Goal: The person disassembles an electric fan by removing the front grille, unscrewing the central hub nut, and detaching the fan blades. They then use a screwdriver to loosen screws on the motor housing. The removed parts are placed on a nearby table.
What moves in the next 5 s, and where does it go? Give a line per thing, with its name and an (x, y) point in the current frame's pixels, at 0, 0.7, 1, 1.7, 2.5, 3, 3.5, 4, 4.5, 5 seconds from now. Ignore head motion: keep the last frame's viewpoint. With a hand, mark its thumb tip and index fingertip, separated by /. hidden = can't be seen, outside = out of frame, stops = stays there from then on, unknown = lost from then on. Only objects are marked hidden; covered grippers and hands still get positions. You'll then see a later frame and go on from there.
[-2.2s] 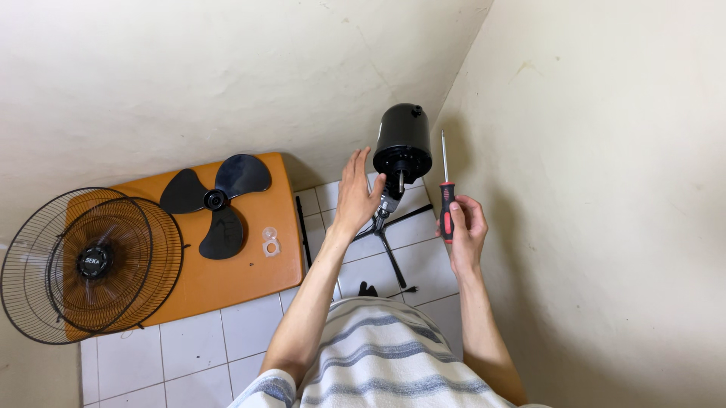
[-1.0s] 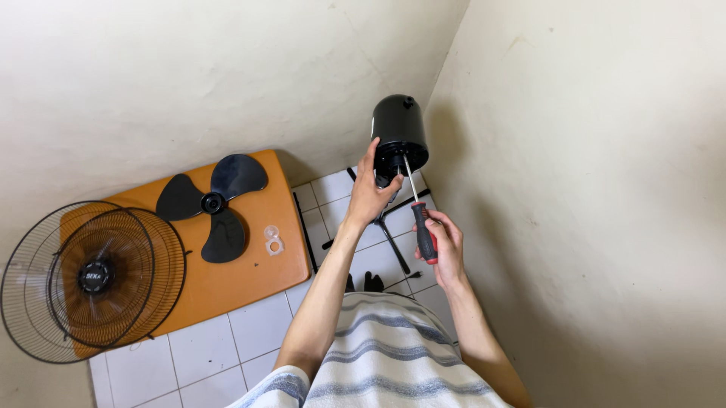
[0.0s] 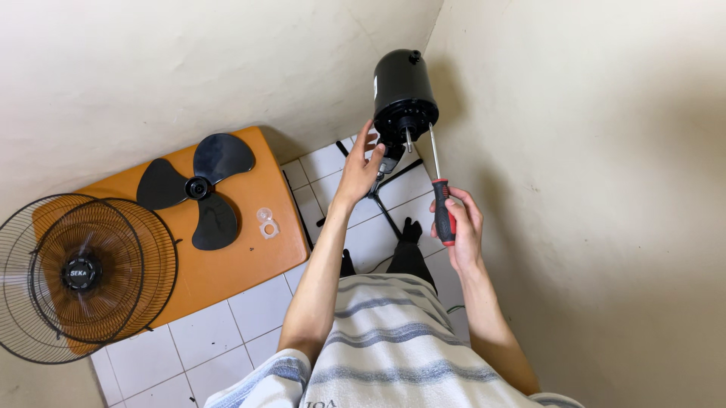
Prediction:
red and black screwdriver: (441, 193) (412, 182) (420, 180) (427, 185) stops
black fan motor housing: (405, 93) (420, 95) (420, 95) (407, 98) stops
left hand: (382, 145)/(369, 119) (356, 166)/(359, 171) (364, 163)/(354, 148) (394, 133)/(387, 101) (394, 119)/(384, 104) stops
right hand: (450, 201)/(441, 190) (414, 190)/(412, 177) (426, 186)/(420, 176) (435, 189)/(425, 182) (428, 193)/(422, 188) (428, 191)/(422, 186) (428, 192)/(421, 186) (426, 192)/(421, 187) (426, 192)/(422, 186) (440, 187)/(425, 190)

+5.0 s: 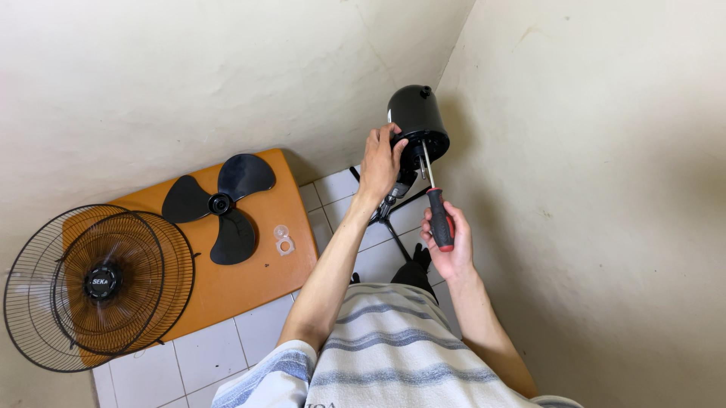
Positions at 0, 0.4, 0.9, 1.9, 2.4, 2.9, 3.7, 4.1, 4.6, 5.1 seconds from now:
right hand: (449, 204)/(435, 207) (440, 205)/(423, 207) (444, 203)/(424, 201) (435, 199)/(416, 201) stops

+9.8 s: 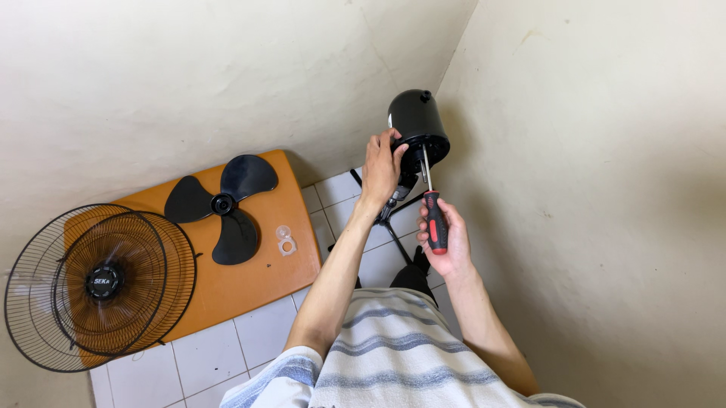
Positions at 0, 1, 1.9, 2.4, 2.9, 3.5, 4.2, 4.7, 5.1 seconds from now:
red and black screwdriver: (432, 204) (429, 204) (435, 206) (447, 215) (443, 211) (441, 207) (434, 207) (444, 201) (438, 204)
left hand: (404, 147)/(397, 134) (403, 146)/(395, 134) (405, 147)/(397, 135) (414, 148)/(399, 132) (428, 169)/(393, 124) (423, 167)/(390, 124) (419, 168)/(388, 124) (423, 165)/(391, 123) (424, 162)/(393, 120)
right hand: (441, 201)/(425, 202) (434, 202)/(427, 203) (445, 206)/(435, 198) (456, 212)/(446, 206) (451, 207)/(443, 202) (450, 201)/(432, 201) (441, 200)/(423, 207) (454, 193)/(435, 199) (440, 196)/(425, 204)

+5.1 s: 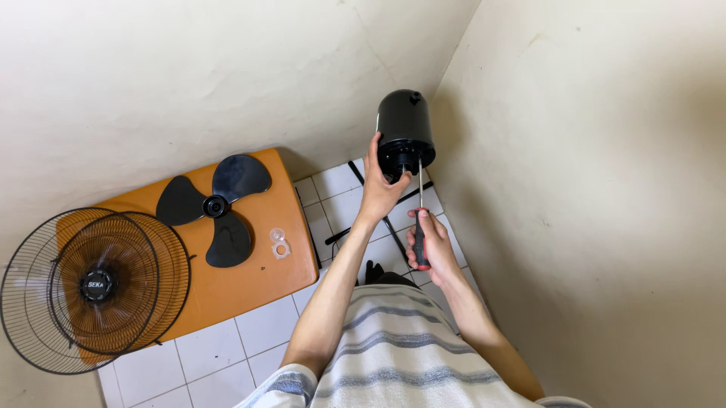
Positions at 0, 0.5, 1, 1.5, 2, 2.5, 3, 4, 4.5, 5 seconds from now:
red and black screwdriver: (421, 219) (428, 215) (428, 213) (427, 214) (418, 218) (416, 219) (420, 219) (421, 212) (437, 210) (434, 213)
right hand: (423, 212)/(409, 217) (438, 204)/(422, 210) (437, 207)/(413, 212) (434, 206)/(414, 212) (426, 215)/(411, 218) (424, 215)/(409, 216) (427, 212)/(414, 219) (428, 209)/(415, 214) (447, 207)/(428, 205) (442, 209)/(425, 210)

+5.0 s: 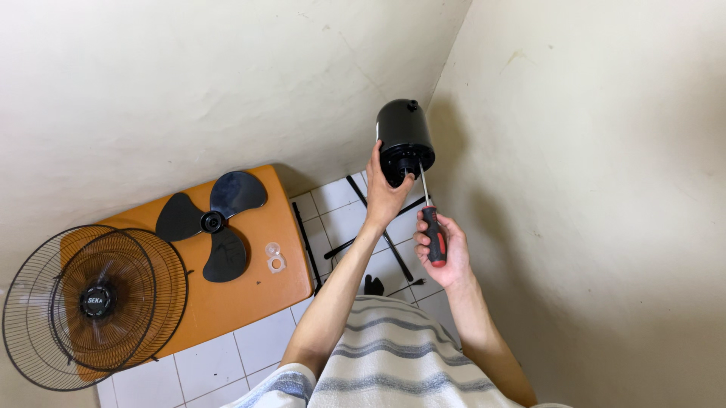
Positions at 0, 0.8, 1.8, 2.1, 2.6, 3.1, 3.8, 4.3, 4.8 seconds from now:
right hand: (438, 214)/(422, 216) (427, 217)/(414, 215) (427, 216)/(413, 215) (432, 211)/(415, 212) (427, 210)/(413, 212) (429, 213)/(407, 208) (427, 208)/(413, 206) (438, 203)/(422, 204) (434, 205)/(415, 207)

